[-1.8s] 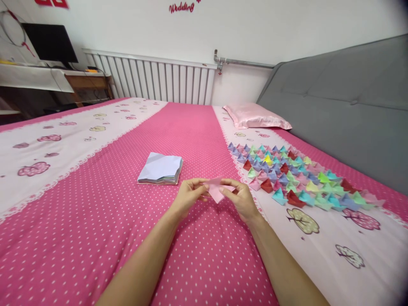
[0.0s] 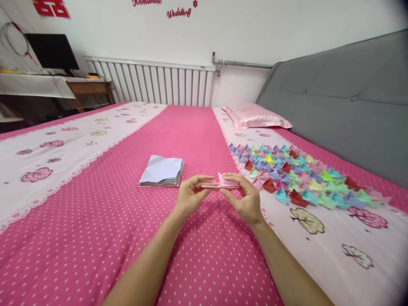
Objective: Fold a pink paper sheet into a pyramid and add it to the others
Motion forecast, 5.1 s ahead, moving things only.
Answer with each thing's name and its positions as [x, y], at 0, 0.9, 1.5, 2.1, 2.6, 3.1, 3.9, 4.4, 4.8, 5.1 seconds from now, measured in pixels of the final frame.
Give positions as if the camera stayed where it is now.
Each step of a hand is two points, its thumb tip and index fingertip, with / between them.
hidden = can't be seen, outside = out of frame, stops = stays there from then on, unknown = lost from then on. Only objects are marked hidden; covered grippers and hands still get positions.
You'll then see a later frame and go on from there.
pink origami paper: [222, 182] [216, 187] [218, 188] [218, 194] [220, 183] [214, 183] [212, 182] [215, 181] [218, 185] [223, 191]
left hand: [216, 190]/[213, 179] [214, 183]/[214, 186] [217, 191]/[217, 186] [216, 189]/[221, 196] [222, 191]/[220, 192] [214, 183]/[214, 185] [211, 181]/[210, 183] [213, 182]/[212, 185] [215, 184]/[215, 188] [220, 188]/[219, 188]
right hand: [223, 190]/[224, 179] [224, 188]/[222, 186] [222, 189]/[220, 189] [222, 191]/[221, 193] [225, 183]/[224, 182] [221, 189]/[217, 183] stops

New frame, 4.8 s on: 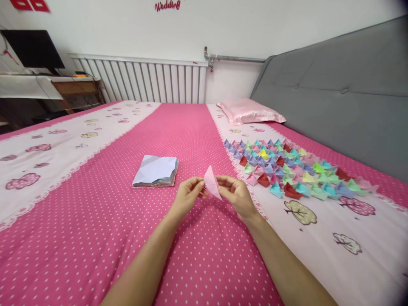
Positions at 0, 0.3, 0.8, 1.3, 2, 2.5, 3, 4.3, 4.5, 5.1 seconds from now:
pink origami paper: [211, 183] [217, 189] [215, 185] [219, 185] [211, 189] [212, 195] [211, 200] stops
left hand: [208, 182]/[209, 186] [213, 186]/[213, 185] [218, 191]/[213, 175] [216, 192]/[215, 186] [209, 188]/[212, 179] [213, 191]/[212, 183] [207, 199]/[207, 197] [204, 200]/[207, 202] [205, 197]/[206, 201] [204, 194]/[206, 195]
right hand: [215, 187]/[212, 179] [213, 189]/[212, 179] [222, 186]/[216, 184] [221, 191]/[218, 192] [220, 188]/[210, 184] [212, 191]/[213, 187] [214, 197]/[210, 193] [215, 200]/[209, 198] [215, 196]/[210, 197] [214, 195]/[211, 191]

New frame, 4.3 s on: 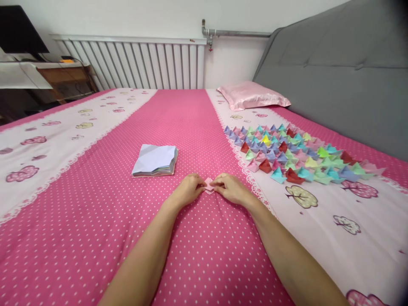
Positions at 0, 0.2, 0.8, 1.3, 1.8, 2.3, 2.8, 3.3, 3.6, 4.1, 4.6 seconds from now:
pink origami paper: [208, 185] [209, 185] [209, 185] [211, 189] [209, 188] [208, 181] [210, 181] [211, 181] [208, 176] [210, 180] [213, 173]
left hand: [203, 187]/[206, 190] [205, 185]/[205, 188] [203, 182]/[205, 183] [207, 182]/[208, 185] [202, 184]/[209, 185] [203, 186]/[212, 183] [210, 180]/[209, 177] [212, 181]/[210, 180] [211, 179]/[208, 170] [212, 177]/[210, 179] [214, 179]/[212, 179]
right hand: [214, 187]/[208, 186] [214, 184]/[209, 185] [213, 182]/[210, 179] [211, 180]/[210, 179] [215, 182]/[208, 182] [212, 181]/[208, 182] [213, 178]/[210, 175] [212, 180]/[212, 176] [212, 178]/[212, 174] [212, 177]/[212, 177] [214, 174]/[213, 167]

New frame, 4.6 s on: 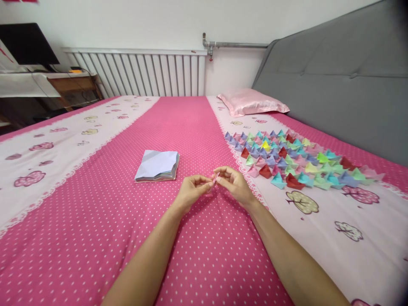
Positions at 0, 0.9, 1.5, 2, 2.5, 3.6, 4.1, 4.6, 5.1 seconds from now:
left hand: [215, 184]/[214, 184] [211, 181]/[211, 177] [209, 177]/[210, 168] [209, 177]/[214, 176] [214, 182]/[210, 181] [221, 187]/[215, 194] [219, 187]/[214, 194] [213, 182]/[210, 189] [209, 180]/[209, 180]
right hand: [216, 179]/[215, 173] [214, 182]/[208, 178] [213, 177]/[215, 176] [212, 180]/[212, 176] [214, 183]/[215, 177] [214, 177]/[213, 177] [215, 176]/[213, 178] [216, 176]/[213, 173] [214, 180]/[212, 181]

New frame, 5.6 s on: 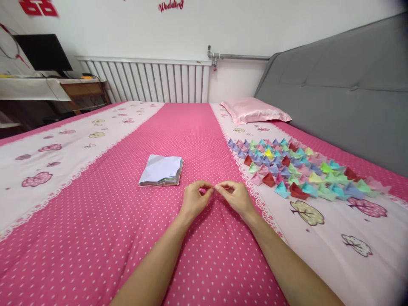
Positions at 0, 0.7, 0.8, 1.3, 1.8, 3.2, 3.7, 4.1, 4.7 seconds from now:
pink origami paper: [214, 189] [215, 191] [216, 192] [216, 194] [214, 196] [217, 195] [213, 182] stops
left hand: [213, 189]/[215, 189] [213, 190]/[217, 190] [213, 192]/[217, 191] [212, 190]/[215, 189] [205, 194]/[212, 194] [211, 196]/[213, 195] [216, 190]/[213, 173] [215, 183]/[211, 170] [213, 183]/[215, 178]
right hand: [217, 186]/[215, 188] [218, 189]/[216, 190] [218, 190]/[217, 191] [222, 189]/[219, 190] [223, 192]/[220, 194] [217, 194]/[215, 194] [220, 184]/[219, 185] [218, 185]/[215, 185] [212, 192]/[212, 188]

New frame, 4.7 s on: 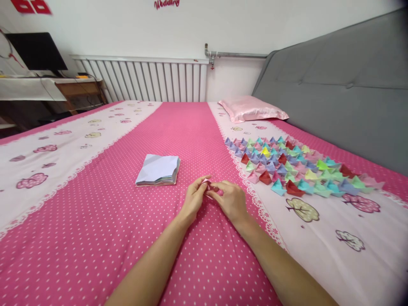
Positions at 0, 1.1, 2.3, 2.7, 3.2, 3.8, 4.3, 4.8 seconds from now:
left hand: [209, 182]/[211, 177] [209, 182]/[211, 180] [215, 184]/[216, 180] [216, 186]/[219, 181] [216, 185]/[215, 179] [201, 178]/[204, 173] [200, 176]/[209, 176] [197, 174]/[209, 178]
right hand: [208, 191]/[208, 187] [208, 191]/[207, 187] [214, 188]/[212, 189] [216, 187]/[216, 194] [214, 188]/[213, 190] [210, 188]/[209, 179] [217, 192]/[211, 179] [217, 191]/[211, 182]

